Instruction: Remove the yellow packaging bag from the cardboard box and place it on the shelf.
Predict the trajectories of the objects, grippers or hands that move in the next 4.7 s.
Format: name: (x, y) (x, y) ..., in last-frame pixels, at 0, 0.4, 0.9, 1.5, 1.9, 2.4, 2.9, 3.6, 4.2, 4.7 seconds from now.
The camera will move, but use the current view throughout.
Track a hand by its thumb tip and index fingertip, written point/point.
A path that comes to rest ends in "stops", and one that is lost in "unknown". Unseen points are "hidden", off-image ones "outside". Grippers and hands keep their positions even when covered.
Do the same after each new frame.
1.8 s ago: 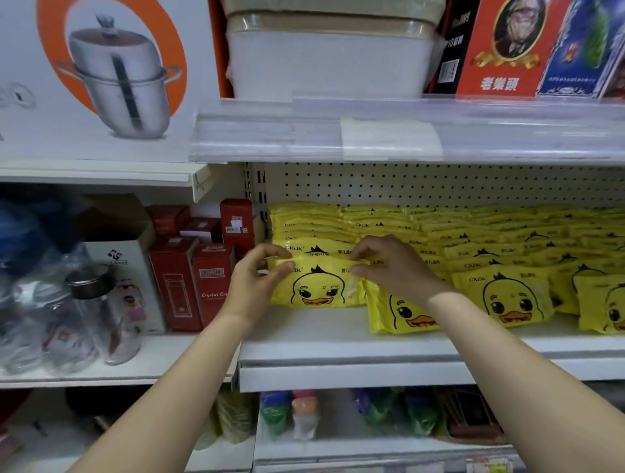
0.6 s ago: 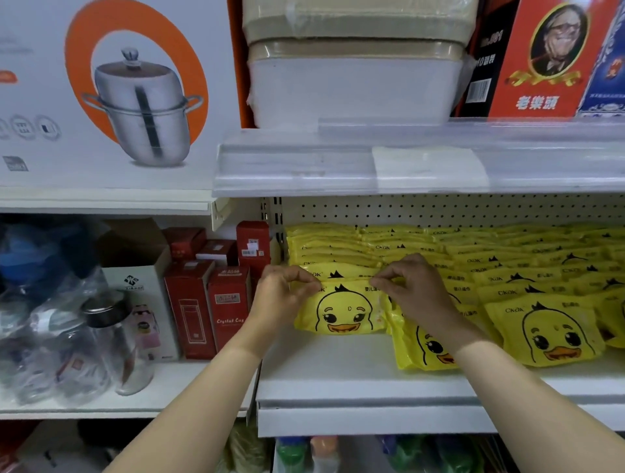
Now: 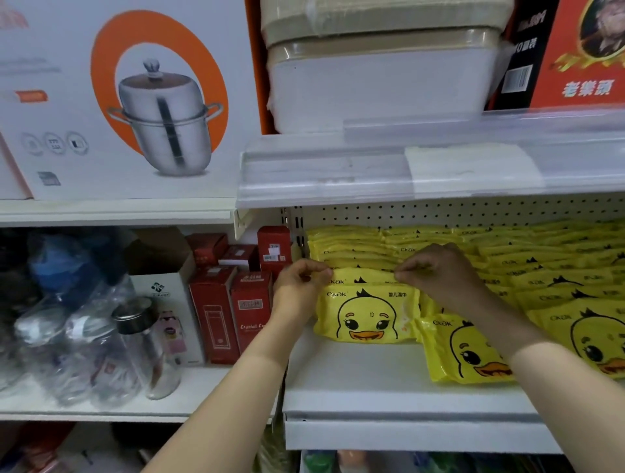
left hand: (330, 271)/(328, 269) (340, 276)/(339, 271) (343, 275)/(340, 274) (333, 264)/(333, 258) (334, 268)/(334, 261) (337, 266)/(335, 266) (327, 254)/(328, 247) (331, 259)/(330, 254) (326, 251)/(326, 246) (334, 251)/(336, 241)
right hand: (393, 276)/(395, 272) (391, 280)/(390, 276) (393, 274)/(393, 272) (393, 266)/(395, 262) (391, 270)/(392, 265) (393, 263)/(396, 263) (387, 257)/(387, 250) (381, 260)/(382, 257) (383, 251)/(383, 248) (373, 250)/(374, 244)

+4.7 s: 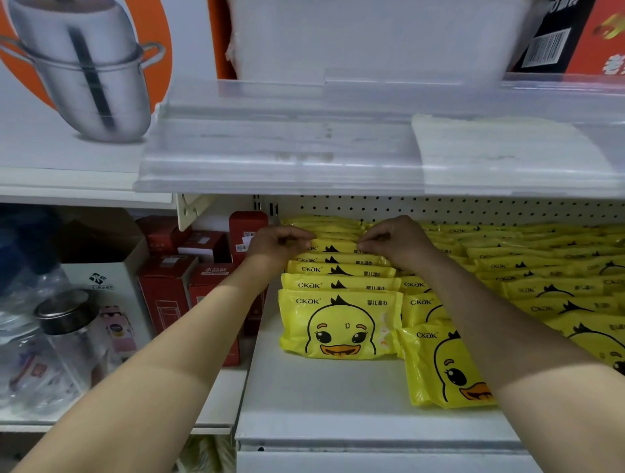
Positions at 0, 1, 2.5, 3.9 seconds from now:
left hand: (310, 246)/(313, 235) (315, 235)/(314, 232) (307, 224)/(307, 217) (305, 215)/(302, 214)
right hand: (354, 246)/(355, 240) (348, 239)/(349, 233) (345, 226)/(347, 220) (337, 216)/(339, 217)

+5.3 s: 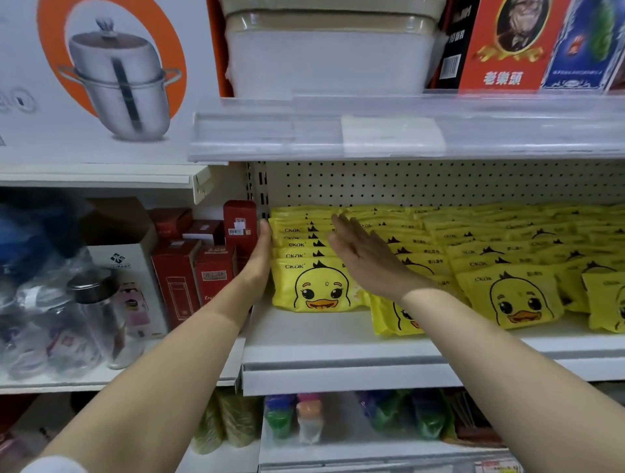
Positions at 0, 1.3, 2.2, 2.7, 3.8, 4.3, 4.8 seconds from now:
yellow duck wet wipes pack: (318, 286) (317, 285) (313, 285) (315, 279) (319, 276) (318, 277) (317, 272)
left hand: (264, 217)/(300, 236) (291, 216)/(280, 208) (277, 295)/(272, 309) (275, 285)/(279, 289) (311, 299)/(313, 222) (309, 300)/(314, 223) (308, 294)/(313, 220)
right hand: (329, 235)/(332, 215) (316, 293)/(328, 218) (318, 294)/(330, 234) (319, 289)/(333, 232) (331, 300)/(325, 223) (343, 295)/(324, 222) (332, 292)/(323, 219)

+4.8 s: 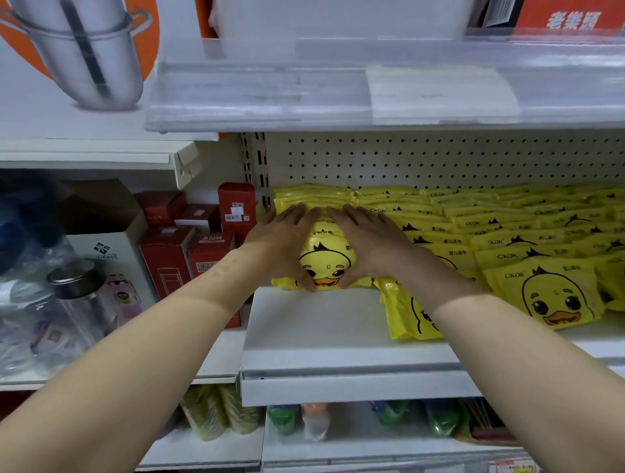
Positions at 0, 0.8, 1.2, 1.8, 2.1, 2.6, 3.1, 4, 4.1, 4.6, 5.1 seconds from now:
yellow duck wet wipes pack: (435, 310) (435, 310) (444, 307) (433, 279) (426, 274) (416, 262) (417, 258) (415, 252) stops
left hand: (313, 288)/(319, 205) (400, 323)/(357, 228) (438, 335)/(426, 234) (429, 305)/(416, 209) (419, 298)/(411, 206) (413, 287)/(403, 199) (410, 283)/(401, 200) (412, 278)/(400, 198) (412, 278)/(400, 198) (410, 275)/(399, 201) (416, 278)/(402, 196)
right hand: (340, 286)/(330, 204) (465, 335)/(470, 233) (466, 325)/(463, 234) (446, 308)/(441, 213) (445, 302)/(427, 207) (437, 288)/(416, 200) (432, 283)/(414, 194) (425, 275)/(410, 191) stops

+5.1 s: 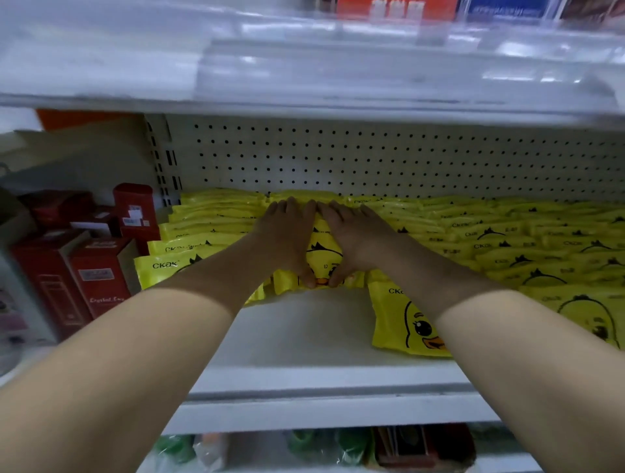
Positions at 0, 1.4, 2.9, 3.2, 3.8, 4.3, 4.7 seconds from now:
left hand: (317, 290)/(312, 203) (283, 251)/(284, 238) (297, 271)/(280, 229) (282, 233)/(286, 225) (296, 235)/(297, 231) (293, 223)/(294, 215) (299, 223)/(301, 216)
right hand: (328, 290)/(321, 200) (363, 258)/(363, 242) (345, 244)/(357, 223) (351, 233)/(346, 224) (350, 231)/(352, 229) (347, 220)/(347, 213) (339, 225)/(340, 217)

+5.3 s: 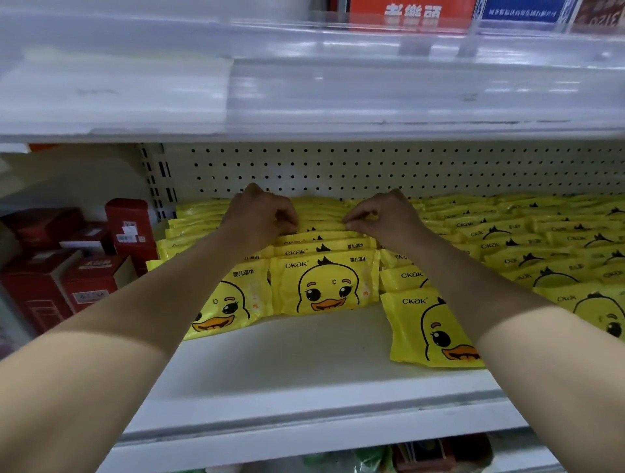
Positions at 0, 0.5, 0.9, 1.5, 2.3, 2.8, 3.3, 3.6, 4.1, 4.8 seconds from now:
left hand: (296, 225)/(297, 221) (299, 218)/(298, 221) (300, 216)/(296, 212) (301, 210)/(298, 208) (294, 198)/(295, 194) (293, 196)/(293, 196) (301, 196)/(292, 202) (305, 291)/(305, 213) (290, 313)/(291, 210) (184, 333)/(192, 220)
right hand: (338, 225)/(341, 220) (340, 223)/(345, 223) (328, 216)/(332, 215) (326, 213)/(332, 216) (323, 196)/(324, 193) (323, 198)/(330, 200) (324, 195)/(323, 194) (330, 274)/(331, 206) (311, 312)/(311, 214) (212, 324)/(217, 222)

